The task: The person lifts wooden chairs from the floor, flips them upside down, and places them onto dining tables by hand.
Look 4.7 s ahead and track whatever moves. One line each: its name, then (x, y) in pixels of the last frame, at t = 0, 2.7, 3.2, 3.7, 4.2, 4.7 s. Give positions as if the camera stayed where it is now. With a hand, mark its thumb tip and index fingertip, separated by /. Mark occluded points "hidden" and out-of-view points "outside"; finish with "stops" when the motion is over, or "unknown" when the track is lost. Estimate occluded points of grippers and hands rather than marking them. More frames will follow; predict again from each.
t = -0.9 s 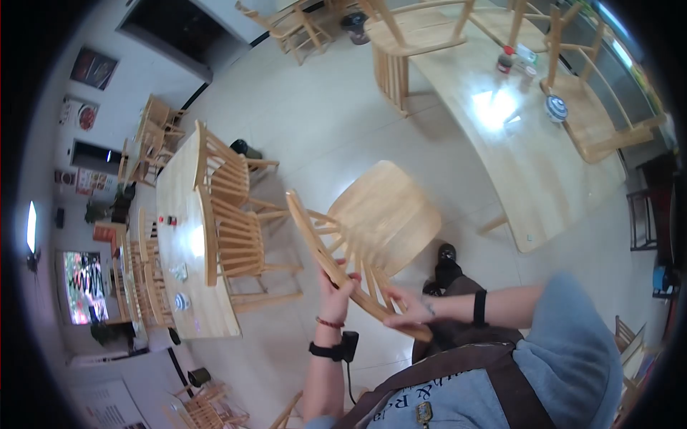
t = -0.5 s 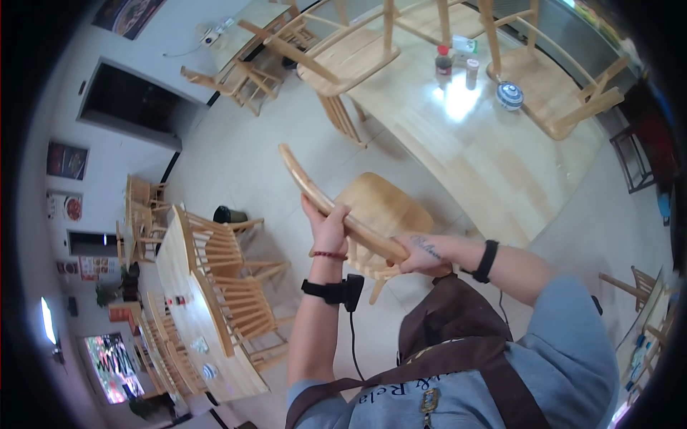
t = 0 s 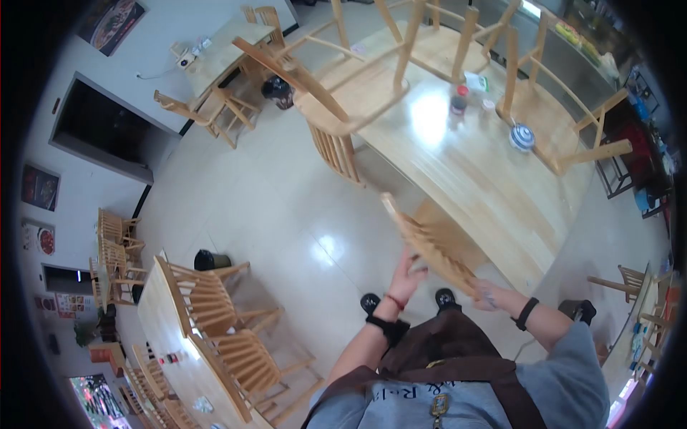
light wooden spindle-back chair: (440, 241) hidden (389, 176) stops
light wooden spindle-back chair: (346, 97) (244, 197) (227, 181) (234, 168) (300, 128) (351, 147)
left hand: (423, 275)/(413, 247) (220, 229)/(231, 231) (194, 240)/(194, 211) (203, 169)/(202, 159) (274, 98)/(270, 99) (288, 129)/(296, 121)
right hand: (480, 299)/(471, 283) (224, 217)/(226, 223) (206, 198)/(205, 200) (219, 227)/(224, 209) (283, 140)/(286, 135) (358, 169)/(360, 162)

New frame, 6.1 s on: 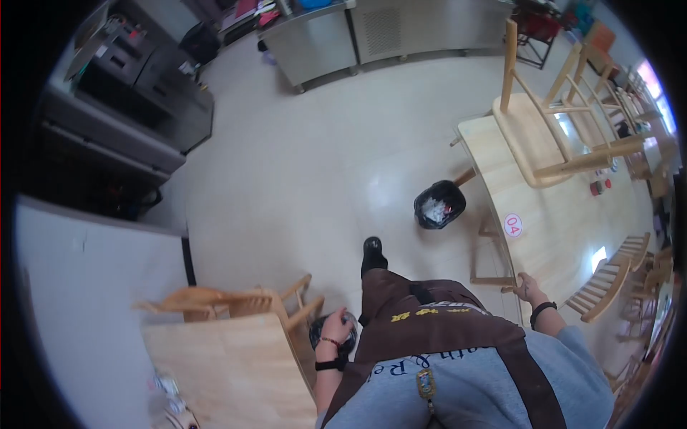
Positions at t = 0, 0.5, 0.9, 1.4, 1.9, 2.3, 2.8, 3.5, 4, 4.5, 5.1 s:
light wooden spindle-back chair: (535, 137) (535, 137) (535, 137) (535, 137) (513, 101) (463, 53) (413, 51) (425, 47) (456, 22) (496, 46) (518, 85)
left hand: (350, 321)/(344, 308) (314, 199)/(315, 185) (291, 228)/(290, 219) (346, 93)/(348, 88) (334, 76)/(338, 77) (388, 34)/(399, 25) (352, 35)/(356, 34) (396, 19)/(394, 23) outside (527, 33)/(532, 35) (526, 69)/(532, 77)
right hand: (510, 293)/(515, 276) (448, 267)/(447, 256) (442, 209)/(439, 201) (496, 62)/(511, 49) (494, 27)/(498, 26) outside (454, 12)/(458, 14) (442, 26)/(442, 28) (394, 2)/(407, 11) (479, 26)/(485, 32) (485, 70)/(494, 77)

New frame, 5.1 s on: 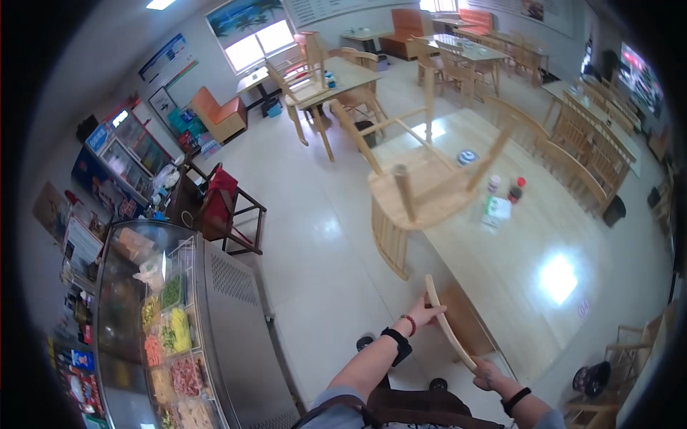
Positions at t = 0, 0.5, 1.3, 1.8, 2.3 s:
light wooden spindle-back chair: (459, 322) (389, 286) (389, 286) hidden hidden
light wooden spindle-back chair: (419, 191) (413, 185) (341, 240) (340, 288) (339, 328)
left hand: (438, 310)/(432, 294) (270, 335)/(267, 331) (294, 318)/(280, 299) unknown
right hand: (475, 380)/(472, 363) (386, 192)/(390, 170) (234, 189)/(239, 181) unknown

